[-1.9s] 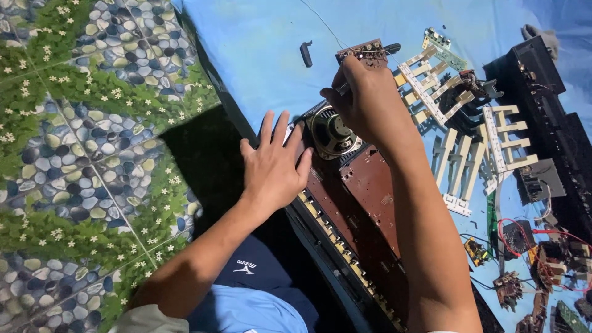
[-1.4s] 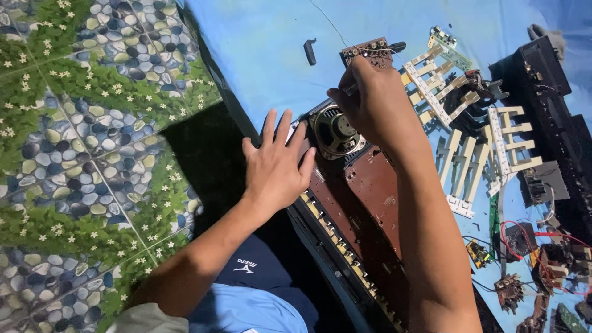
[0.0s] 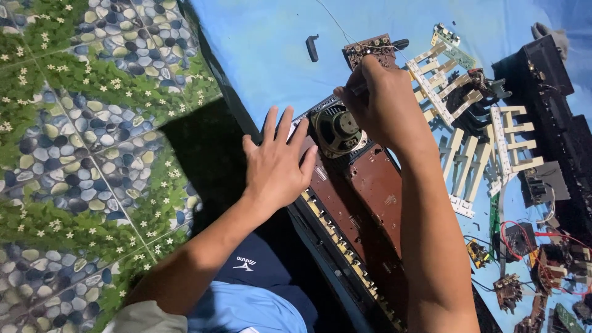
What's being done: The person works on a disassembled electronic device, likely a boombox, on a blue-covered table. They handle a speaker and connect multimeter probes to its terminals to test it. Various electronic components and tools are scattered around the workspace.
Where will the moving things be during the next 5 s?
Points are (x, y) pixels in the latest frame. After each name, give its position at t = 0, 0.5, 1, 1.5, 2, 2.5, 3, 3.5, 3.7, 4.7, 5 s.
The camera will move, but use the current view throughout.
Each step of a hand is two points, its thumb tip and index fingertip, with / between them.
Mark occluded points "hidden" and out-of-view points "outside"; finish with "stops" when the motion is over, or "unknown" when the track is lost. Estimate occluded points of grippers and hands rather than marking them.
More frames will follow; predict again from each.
small metal screwdriver: (356, 91) (344, 90) hidden hidden hidden (328, 105) (329, 106) (329, 106) (329, 107) (328, 100) hidden
left hand: (313, 149)/(302, 119) (311, 153)/(294, 140) (312, 155)/(309, 121) (309, 150)/(300, 130) (299, 156)/(290, 127) (298, 156)/(291, 126) (295, 159)/(289, 128) (296, 159)/(287, 130) (296, 160)/(289, 129) (298, 157)/(291, 128) (304, 152)/(297, 126)
right hand: (341, 90)/(357, 84) (332, 94)/(341, 84) (334, 63)/(332, 104) (357, 59)/(352, 95) (351, 82)/(347, 86) (359, 71)/(333, 74) (349, 74)/(337, 82) (345, 74)/(334, 78) (352, 74)/(326, 73) (327, 85)/(346, 93) (317, 103)/(323, 81)

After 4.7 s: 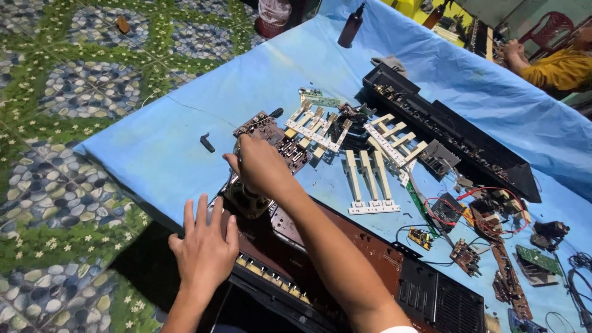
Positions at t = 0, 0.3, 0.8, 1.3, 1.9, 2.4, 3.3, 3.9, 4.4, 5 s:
small metal screwdriver: (235, 166) hidden hidden hidden (242, 161) (245, 142) (301, 162) (324, 171) (321, 163) (274, 190)
right hand: (228, 156)/(247, 154) (227, 173)/(224, 155) (238, 164)/(235, 146) (238, 169)/(227, 146) (246, 173)/(236, 152) (225, 129)/(228, 129) (276, 158)/(273, 148) (321, 174)/(318, 170) (310, 150)/(312, 157) (262, 185)/(264, 189)

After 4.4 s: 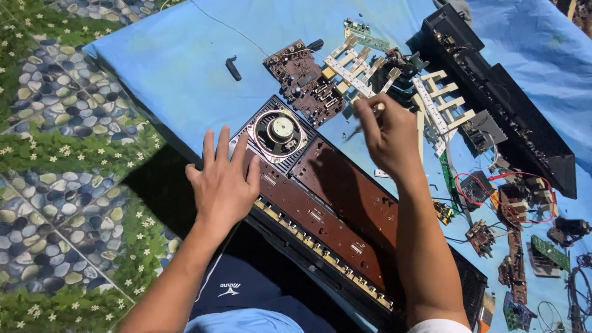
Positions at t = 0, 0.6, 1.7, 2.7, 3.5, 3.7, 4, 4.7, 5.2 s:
small metal screwdriver: (364, 121) (306, 143) (301, 148) (278, 153) hidden hidden hidden hidden hidden
left hand: (256, 158)/(244, 137) (254, 158)/(243, 138) (254, 158)/(243, 138) (250, 174)/(240, 144) (245, 181)/(235, 154) (241, 191)/(239, 155) (248, 173)/(240, 144) (246, 163)/(236, 141) (246, 165)/(237, 145)
right hand: (355, 104)/(354, 112) (293, 135)/(295, 139) (293, 136)/(297, 141) (269, 155)/(280, 157) (280, 152)/(272, 176) (254, 162)/(259, 190) (282, 136)/(270, 144) (280, 153)/(279, 140) (283, 154)/(285, 142)

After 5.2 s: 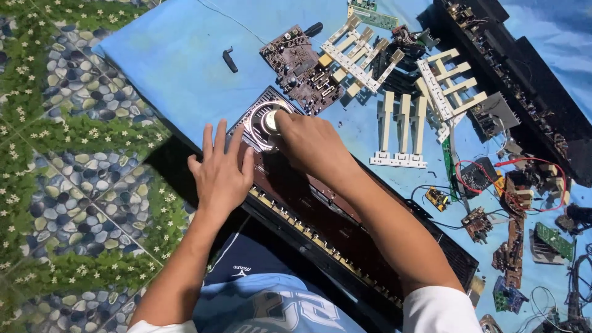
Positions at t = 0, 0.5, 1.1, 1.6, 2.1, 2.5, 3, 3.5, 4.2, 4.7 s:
small metal screwdriver: hidden hidden hidden hidden hidden (273, 142) (285, 146) (333, 124) (355, 120) (338, 104)
right hand: (286, 139)/(287, 126) (273, 143)/(273, 138) (276, 144)/(273, 142) (290, 142)/(285, 130) (281, 147)/(275, 136) (283, 151)/(275, 127) (290, 149)/(284, 128) (331, 130)/(332, 115) (349, 105)/(342, 111) (340, 107)/(331, 102)

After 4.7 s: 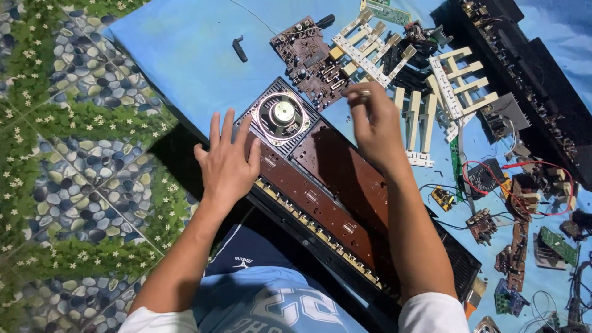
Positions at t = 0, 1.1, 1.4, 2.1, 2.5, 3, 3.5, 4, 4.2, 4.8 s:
small round speaker with metal frame: (281, 116) (281, 116) (281, 116) (279, 115) (343, 103) (485, 177) (457, 217) (401, 201) (398, 203) (385, 187)
small metal screwdriver: (350, 94) (298, 128) (354, 107) (358, 104) (361, 103) (504, 184) (471, 226) (395, 209) (393, 211) (373, 197)
right hand: (351, 97)/(342, 92) (300, 129)/(300, 119) (353, 112)/(358, 108) (275, 133)/(285, 100) (333, 114)/(347, 90) (479, 184)/(502, 179) (442, 222)/(462, 215) (376, 206)/(399, 203) (374, 209)/(396, 203) (356, 192)/(374, 178)

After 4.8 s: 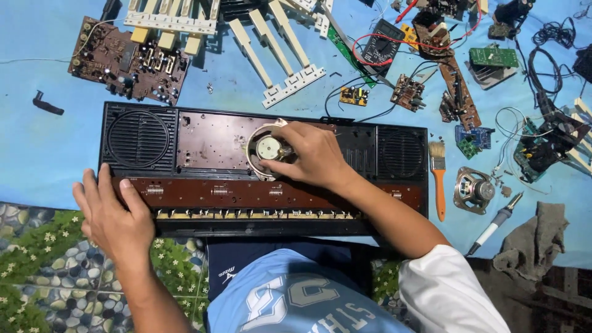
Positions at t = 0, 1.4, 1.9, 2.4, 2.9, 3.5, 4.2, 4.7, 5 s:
small round speaker with metal frame: (270, 152) (335, 137) (311, 176) (342, 168) (291, 117) (211, 105) (191, 115) stops
small metal screwdriver: (284, 151) (340, 142) (334, 159) (329, 176) (298, 109) (245, 84) (356, 34) (390, 60) (388, 57)
left hand: (125, 183)/(103, 169) (128, 202)/(91, 186) (255, 182)/(263, 160) (224, 176)/(228, 184) (231, 174)/(230, 176) (239, 177)/(236, 179) (202, 176)/(203, 172) (50, 147)/(3, 127) (20, 69)/outside
right hand: (266, 159)/(272, 132) (320, 150)/(329, 122) (301, 196)/(308, 162) (310, 180)/(324, 157) (277, 123)/(292, 96) (227, 100)/(239, 76) (351, 62)/(356, 48) (395, 71)/(396, 60) (396, 69)/(396, 57)

